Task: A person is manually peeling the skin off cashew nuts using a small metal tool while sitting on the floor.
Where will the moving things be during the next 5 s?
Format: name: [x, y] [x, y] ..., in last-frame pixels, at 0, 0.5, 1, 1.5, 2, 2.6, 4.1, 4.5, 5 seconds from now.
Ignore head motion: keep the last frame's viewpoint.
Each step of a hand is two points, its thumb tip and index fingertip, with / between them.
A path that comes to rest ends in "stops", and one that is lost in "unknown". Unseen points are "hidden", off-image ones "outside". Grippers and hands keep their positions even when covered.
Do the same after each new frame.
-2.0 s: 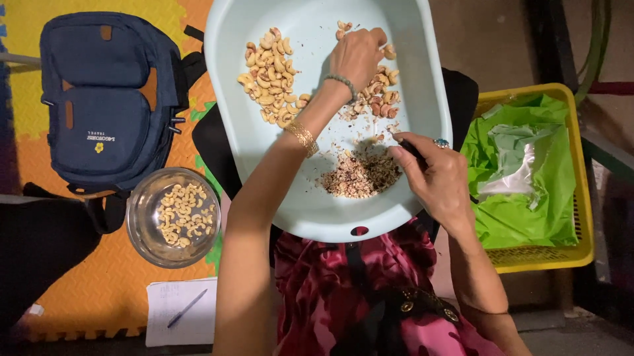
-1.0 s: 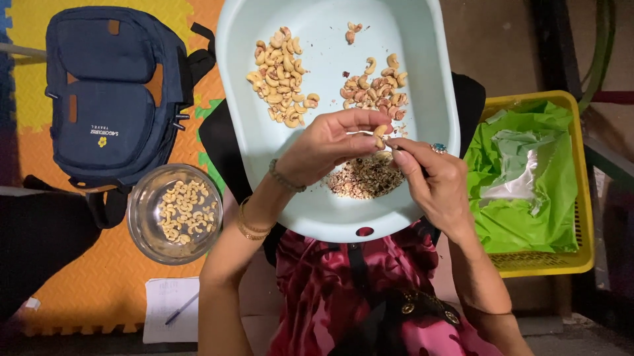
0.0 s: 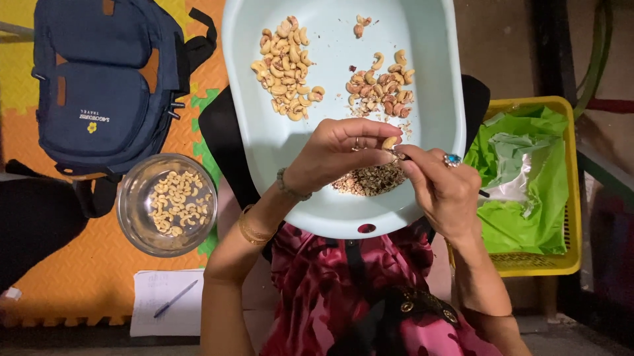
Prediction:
cashew nut: [389, 143] [396, 149] [395, 159] [390, 161] [388, 160] [383, 153] [380, 152] [376, 152] [374, 149]
left hand: [385, 160]/[396, 133] [389, 159]/[396, 139] [387, 164]/[396, 144] [384, 171]/[389, 152] [385, 177]/[392, 148] [381, 174]/[384, 144] [379, 169]/[377, 146] [377, 168]/[373, 146] [376, 163]/[373, 141]
right hand: [406, 160]/[398, 150] [398, 161]/[401, 150] [404, 158]/[404, 151] [399, 156]/[402, 150] [398, 157]/[401, 151] [400, 169]/[393, 160] [392, 162]/[387, 159] [388, 162]/[385, 160] [388, 155]/[388, 147]

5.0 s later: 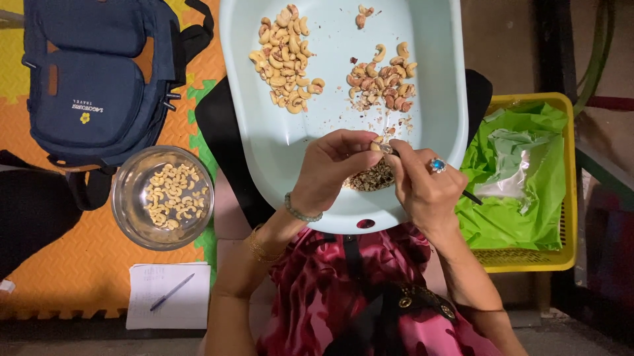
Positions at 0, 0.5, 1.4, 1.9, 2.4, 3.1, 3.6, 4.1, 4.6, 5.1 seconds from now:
small black-handled metal peeling knife: [426, 172] [427, 174] [427, 179] [426, 171] [428, 171] [423, 153] [424, 178] [433, 172] [435, 176] [432, 180]
cashew nut: [377, 145] [379, 147] [382, 150] [378, 155] [378, 153] [383, 167] [375, 156] [367, 170] hidden hidden
left hand: [379, 160]/[375, 138] [380, 161]/[375, 139] [373, 163]/[377, 141] [371, 163]/[374, 144] [368, 160]/[376, 142] [372, 173]/[382, 154] [359, 156]/[374, 142] [353, 166]/[372, 152] [165, 170]/[150, 163] [357, 54]/[360, 41]
right hand: [392, 152]/[391, 143] [396, 157]/[390, 148] [393, 167]/[388, 162] [396, 158]/[392, 150] [401, 161]/[394, 155] [403, 147]/[398, 157] [390, 165]/[385, 149] [407, 157]/[404, 141] [400, 161]/[400, 154] [400, 167]/[404, 153]

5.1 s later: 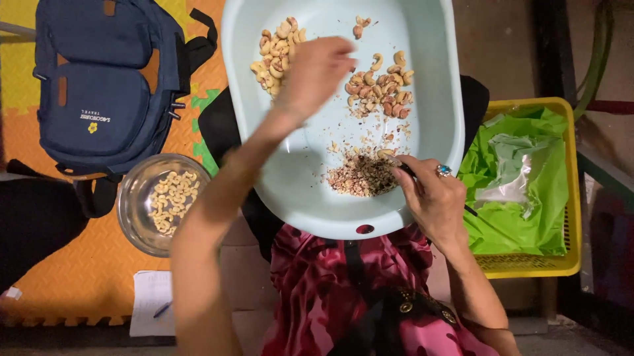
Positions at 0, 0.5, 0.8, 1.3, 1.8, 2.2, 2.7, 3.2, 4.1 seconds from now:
small black-handled metal peeling knife: [428, 183] [438, 164] [431, 135] [437, 142] [444, 152] [432, 170] [437, 168] [447, 165] [449, 166]
cashew nut: [377, 61] [394, 101] [404, 125] [400, 141] [393, 142] [391, 146] [389, 148] [387, 152] [390, 164]
left hand: [352, 61]/[354, 49] [386, 77]/[389, 60] [393, 125]/[410, 118] [391, 148]/[404, 130] [381, 154]/[393, 133] [383, 157]/[396, 135] [375, 148]/[388, 138] [376, 151]/[387, 144] [384, 163]/[390, 158]
right hand: [396, 171]/[400, 157] [415, 159]/[420, 141] [406, 137]/[412, 117] [411, 136]/[415, 132] [430, 137]/[414, 135] [407, 159]/[400, 151] [407, 154]/[404, 140] [411, 143]/[409, 134] [414, 132]/[414, 125]

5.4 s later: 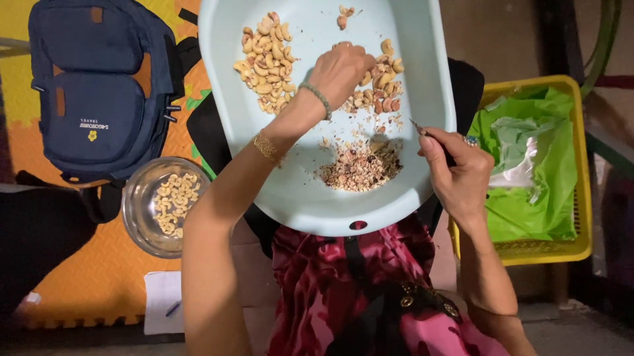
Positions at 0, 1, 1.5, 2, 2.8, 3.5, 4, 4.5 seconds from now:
small black-handled metal peeling knife: [440, 148] [436, 133] [439, 142] [431, 165] [426, 164] [421, 158] [418, 158] [419, 167]
cashew nut: hidden [394, 132] [390, 132] [387, 130] [385, 134] [372, 132] [375, 140] [370, 135]
left hand: [357, 69]/[369, 67] [382, 139]/[392, 134] [374, 140]/[392, 128] [370, 139]/[386, 125] [371, 142]/[384, 128] [357, 139]/[369, 125] [371, 148]/[378, 133] [365, 146]/[367, 128]
right hand: [423, 140]/[424, 128] [402, 126]/[407, 119] [419, 140]/[413, 123] [404, 156]/[398, 152] [397, 155]/[392, 152] [398, 147]/[393, 144] [393, 150]/[389, 144] [395, 152]/[384, 140]

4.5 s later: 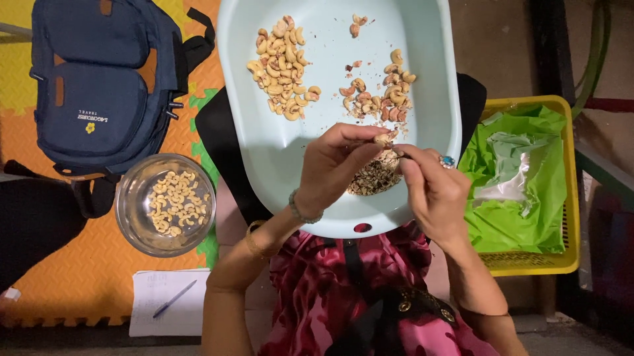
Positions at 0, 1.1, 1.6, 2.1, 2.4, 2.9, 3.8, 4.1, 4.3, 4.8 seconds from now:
small black-handled metal peeling knife: [428, 173] [424, 174] [424, 171] [425, 173] [430, 164] [427, 171] [438, 166] [440, 181] stops
cashew nut: [382, 140] [379, 146] [375, 146] [376, 149] [384, 151] [392, 150] [391, 150] stops
left hand: [377, 150]/[380, 133] [375, 154]/[374, 140] [370, 151]/[371, 137] [370, 154]/[372, 140] [375, 158]/[379, 142] [380, 157]/[391, 141] [385, 167]/[392, 138] stops
right hand: [405, 157]/[394, 146] [400, 158]/[391, 147] [402, 157]/[394, 150] [399, 156]/[396, 144] [399, 153]/[400, 141] [389, 166]/[395, 159] [419, 168]/[401, 153] [407, 177]/[400, 169] [409, 178]/[402, 170] [405, 174]/[402, 168]

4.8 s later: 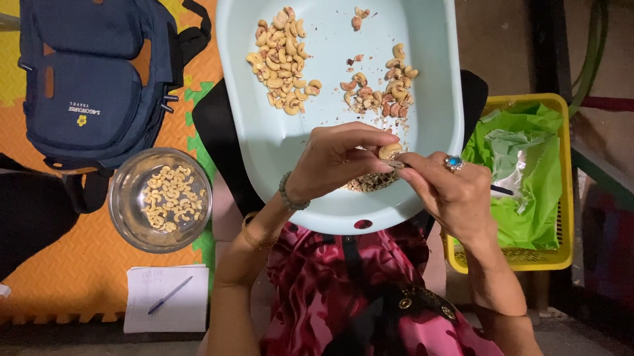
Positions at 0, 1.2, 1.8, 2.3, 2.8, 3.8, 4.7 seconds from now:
small black-handled metal peeling knife: [446, 177] [436, 180] [440, 172] [445, 174] [435, 169] [435, 173] [434, 175]
cashew nut: [389, 150] [391, 148] [390, 149] [391, 149] [394, 151] [403, 136] [399, 136]
left hand: [383, 166]/[391, 137] [386, 165]/[393, 137] [385, 169]/[391, 138] [387, 166]/[391, 137] [385, 169]/[395, 144] [391, 158]/[401, 127] [395, 157]/[394, 128]
right hand: [405, 172]/[403, 166] [403, 167]/[395, 164] [404, 160]/[405, 151] [403, 167]/[402, 161] [414, 159]/[401, 158] [422, 159]/[406, 146] [420, 164]/[405, 154]

